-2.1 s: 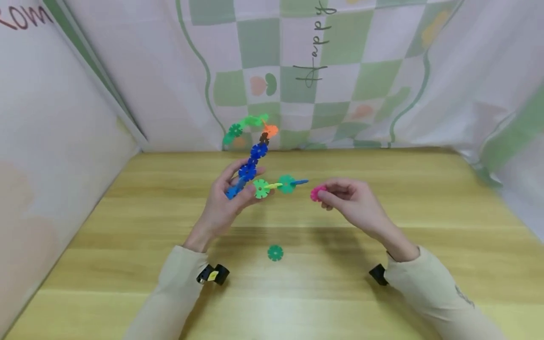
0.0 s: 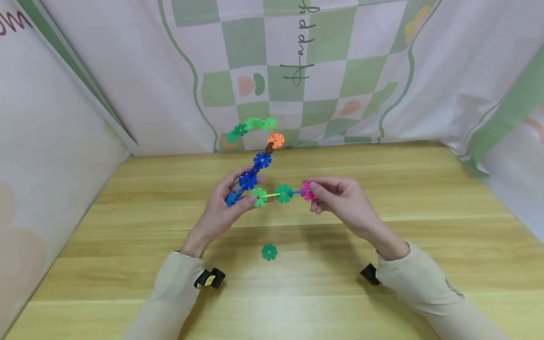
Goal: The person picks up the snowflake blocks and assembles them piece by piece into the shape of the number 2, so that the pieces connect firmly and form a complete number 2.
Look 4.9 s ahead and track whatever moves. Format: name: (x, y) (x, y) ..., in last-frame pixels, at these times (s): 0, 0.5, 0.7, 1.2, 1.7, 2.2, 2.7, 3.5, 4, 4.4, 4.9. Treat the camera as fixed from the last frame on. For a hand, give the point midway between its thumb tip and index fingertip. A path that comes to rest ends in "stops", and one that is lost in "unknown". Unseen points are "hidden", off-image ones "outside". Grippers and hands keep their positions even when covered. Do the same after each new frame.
multicolored snowflake block chain: (255, 170) (247, 166) (246, 166) (242, 165) (240, 164) (238, 163) (244, 166) (249, 171) (250, 169) stops
pink snowflake block: (309, 191) (302, 186) (300, 185) (298, 183) (297, 182) (295, 179) (297, 186) (299, 193) (301, 188) (304, 185) (305, 180)
green snowflake block: (269, 252) (269, 252) (269, 252) (266, 247) (271, 248) (310, 194) (315, 187) (314, 192) (316, 188) (318, 186) (320, 178)
left hand: (266, 182) (259, 177) (259, 176) (256, 174) (255, 173) (252, 172) (255, 175) (261, 182) stops
right hand: (317, 185) (306, 206) (284, 237) (273, 249) (281, 246) (323, 194) (330, 188) (324, 192) (326, 189) (327, 187) (324, 177)

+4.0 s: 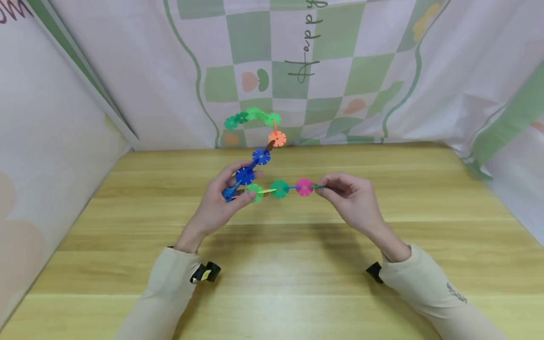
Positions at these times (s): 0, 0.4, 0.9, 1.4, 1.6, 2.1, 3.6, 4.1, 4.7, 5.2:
multicolored snowflake block chain: (253, 167) (252, 164) (253, 163) (265, 171) (266, 172) (262, 177) (267, 201) (272, 221) (281, 245) (288, 249)
pink snowflake block: (304, 187) (307, 184) (309, 179) (319, 182) (319, 182) (317, 185) (326, 200) (333, 219) (334, 252) (338, 268)
green snowflake block: (320, 187) (322, 185) (324, 178) (333, 183) (334, 183) (332, 185) (340, 201) (346, 217) (347, 248) hidden
left hand: (266, 179) (265, 178) (267, 177) (278, 183) (274, 180) (271, 177) (282, 187) (290, 206) (304, 232) (312, 239)
right hand: (329, 188) (331, 186) (328, 176) (327, 181) (327, 182) (326, 184) (336, 202) (343, 222) (343, 252) (349, 262)

